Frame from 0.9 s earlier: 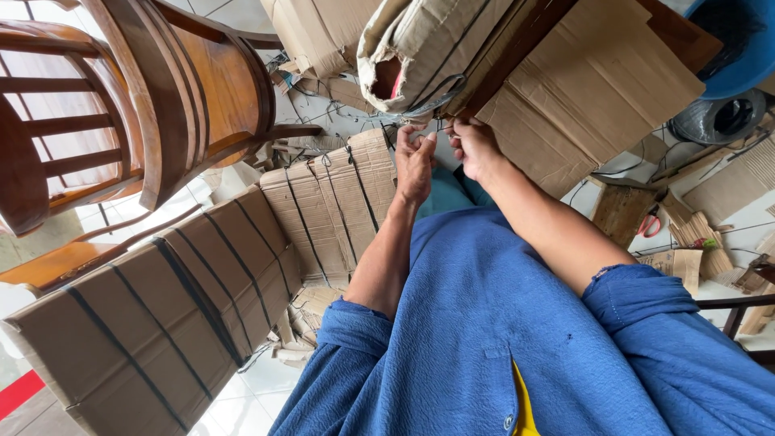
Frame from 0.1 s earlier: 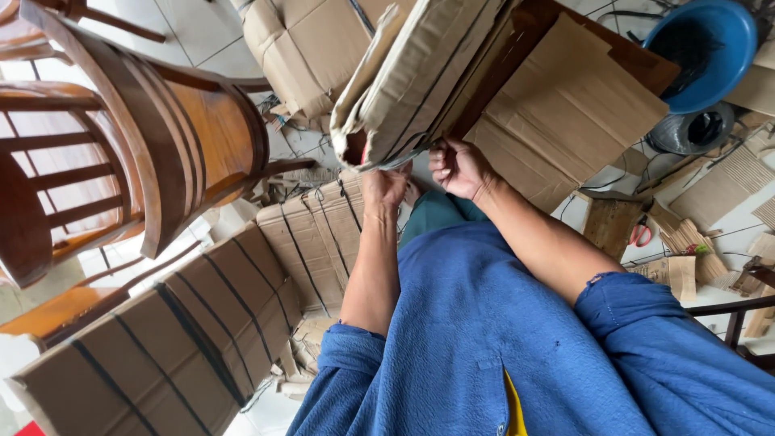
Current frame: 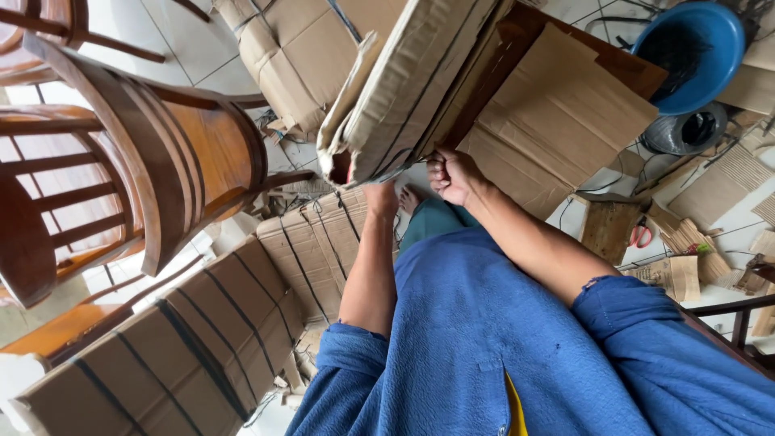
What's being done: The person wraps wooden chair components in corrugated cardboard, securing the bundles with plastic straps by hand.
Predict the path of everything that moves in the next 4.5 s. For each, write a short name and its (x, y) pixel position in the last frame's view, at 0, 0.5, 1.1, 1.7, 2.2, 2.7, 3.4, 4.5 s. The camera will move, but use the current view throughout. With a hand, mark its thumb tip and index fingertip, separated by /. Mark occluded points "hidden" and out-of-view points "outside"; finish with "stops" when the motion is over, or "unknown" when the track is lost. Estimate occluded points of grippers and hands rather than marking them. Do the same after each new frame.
wooden chair with cardboard-wrapped back: (430, 85) (430, 85) (430, 85) (421, 82) (425, 82) (423, 70) (427, 55) (477, 51)
folded cardboard sheet: (555, 121) (555, 121) (555, 121) (555, 121) (555, 121) (555, 121) (555, 121) (528, 150)
black plastic strap: (397, 160) (372, 178) (397, 79) stops
left hand: (394, 155)/(398, 153) (392, 194)/(403, 179) (268, 144)/(293, 122) (371, 181)/(317, 149) (360, 166)/(304, 117) (363, 174)/(305, 139) (373, 145)/(326, 118) (393, 115)/(352, 85)
right hand: (435, 142)/(440, 158) (520, 22)/(507, 16) (528, 66)/(521, 60) (525, 0)/outside (495, 33)/(491, 35) (468, 48)/(491, 8) (496, 88)/(509, 63) (584, 178)/(584, 178)

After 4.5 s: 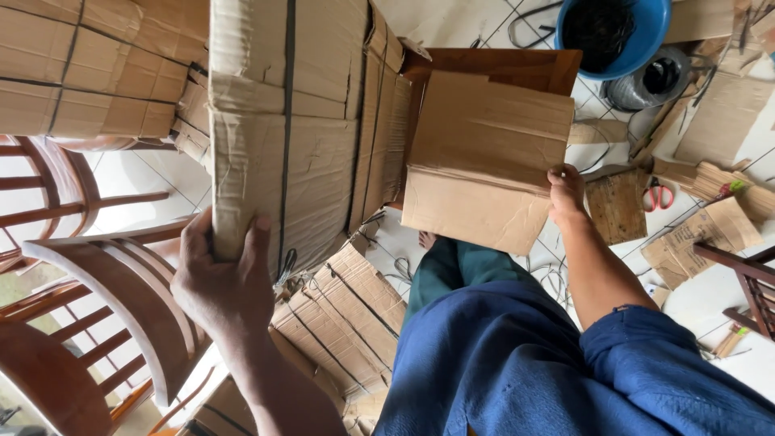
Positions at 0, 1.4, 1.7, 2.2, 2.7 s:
wooden chair with cardboard-wrapped back: (339, 127) (336, 160) stops
folded cardboard sheet: (487, 161) (504, 206) (491, 162) (501, 145) (500, 157)
left hand: (264, 219)/(217, 210) (454, 247)/(461, 246) (466, 226)/(470, 221) (493, 219)/(503, 211) (490, 234)/(493, 232)
right hand: (552, 168)/(552, 167) (588, 183)/(595, 167) (595, 183)/(599, 188) (584, 199)/(557, 216) (627, 138)/(629, 139)

